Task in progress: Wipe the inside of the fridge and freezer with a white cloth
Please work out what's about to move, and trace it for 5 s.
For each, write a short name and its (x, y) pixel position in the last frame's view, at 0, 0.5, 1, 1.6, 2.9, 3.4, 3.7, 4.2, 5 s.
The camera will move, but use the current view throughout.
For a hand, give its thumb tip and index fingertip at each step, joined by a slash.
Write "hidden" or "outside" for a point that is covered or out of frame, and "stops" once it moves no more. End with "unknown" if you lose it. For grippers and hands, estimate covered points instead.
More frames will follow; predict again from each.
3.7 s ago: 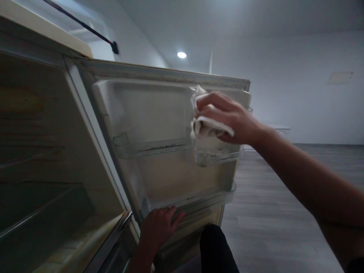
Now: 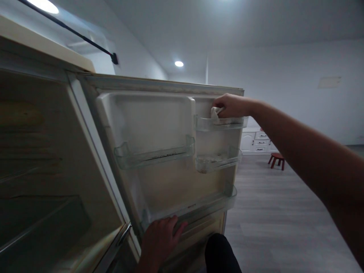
white cloth: (217, 115) (221, 116) (209, 108) (204, 160) (222, 154) (227, 153) (216, 151) (207, 154) (204, 154)
left hand: (183, 223)/(177, 225) (179, 236)/(173, 233) (181, 231)/(174, 228) (177, 239)/(170, 235) (183, 233)/(175, 234) (182, 233)/(175, 236) (185, 225)/(177, 228) (184, 229)/(176, 230) (183, 228)/(175, 230)
right hand: (216, 116)/(215, 114) (222, 118)/(218, 115) (204, 113)/(208, 119) (204, 158)/(196, 156) (221, 150)/(224, 141) (235, 154)/(235, 145) (224, 148)/(223, 146) (203, 153)/(200, 150) (203, 154)/(197, 146)

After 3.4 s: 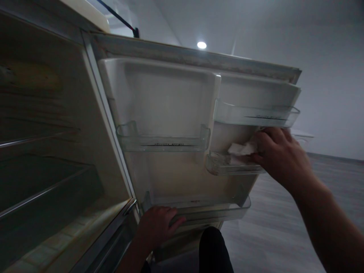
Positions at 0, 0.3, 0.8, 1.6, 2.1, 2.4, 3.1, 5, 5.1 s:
white cloth: (243, 149) (230, 145) (222, 147) (218, 147) (224, 149) (214, 149) (223, 150) (256, 180) (260, 176)
left hand: (183, 219)/(175, 220) (187, 212)/(178, 213) (185, 215)/(177, 215) (184, 214)/(177, 214) (184, 217)/(176, 217) (187, 213)/(177, 213) (185, 217)/(175, 217) stops
right hand: (253, 152)/(256, 142) (240, 143)/(239, 141) (217, 144)/(214, 140) (217, 145)/(211, 136) (234, 142)/(236, 135) (216, 147)/(214, 150) (229, 155)/(227, 157) (256, 168)/(244, 160) (260, 162)/(252, 152)

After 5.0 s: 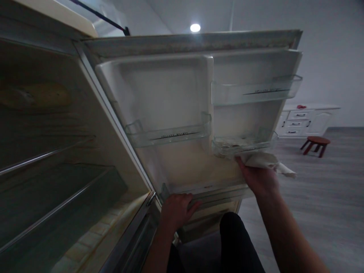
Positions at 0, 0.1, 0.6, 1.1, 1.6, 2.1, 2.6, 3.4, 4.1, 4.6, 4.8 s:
white cloth: (266, 162) (271, 158) (274, 148) (195, 174) (166, 161) (177, 170) (227, 160) (167, 180) (207, 174) (189, 176) (172, 169)
left hand: (199, 203)/(190, 203) (200, 202)/(190, 203) (201, 202)/(190, 203) (198, 206)/(189, 204) (203, 200)/(193, 200) (198, 211)/(187, 208) (202, 198)/(193, 198) (195, 213)/(186, 206) (201, 204)/(192, 201) (202, 201)/(192, 199) (202, 200)/(197, 189)
right hand: (266, 151)/(252, 144) (269, 144)/(260, 135) (282, 138)/(270, 126) (184, 181)/(185, 168) (172, 162)/(170, 148) (188, 176)/(178, 169) (230, 163)/(232, 149) (173, 183)/(170, 168) (218, 168)/(219, 160) (196, 173)/(198, 161) (174, 177)/(168, 161)

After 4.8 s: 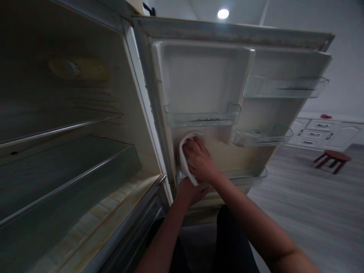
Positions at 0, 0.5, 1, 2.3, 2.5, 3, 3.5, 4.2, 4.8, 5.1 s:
white cloth: (187, 155) (216, 171) (205, 168) (196, 169) (179, 171) (236, 179) (186, 189) (237, 171) (178, 191) (207, 185)
left hand: (210, 188)/(206, 179) (202, 199)/(193, 195) (206, 195)/(196, 192) (205, 196)/(198, 190) (201, 193)/(189, 192) (201, 192)/(191, 193) (189, 191)/(186, 179) (187, 189)/(186, 184) (166, 191)/(166, 187) (189, 188)/(190, 180)
right hand: (188, 163)/(184, 148) (236, 174)/(238, 162) (218, 165)/(219, 160) (204, 167)/(204, 162) (183, 169)/(182, 166) (239, 176)/(243, 178) (186, 186)/(185, 189) (238, 170)/(234, 172) (181, 186)/(180, 185) (217, 189)/(211, 181)

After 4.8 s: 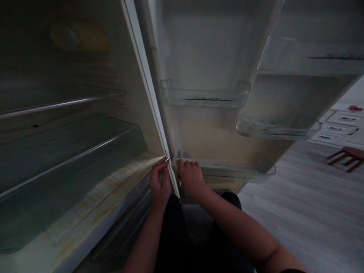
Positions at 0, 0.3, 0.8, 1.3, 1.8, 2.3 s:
white cloth: (179, 171) (207, 169) (269, 160) (256, 181) (246, 176) (213, 178)
left hand: (167, 169)/(167, 166) (189, 170)/(190, 163) (202, 168)/(201, 164) (199, 171)/(199, 168) stops
right hand: (181, 168)/(181, 166) (217, 174)/(212, 166) (272, 173)/(274, 165) (253, 180)/(247, 176) (255, 168)/(246, 160) (213, 173)/(212, 168)

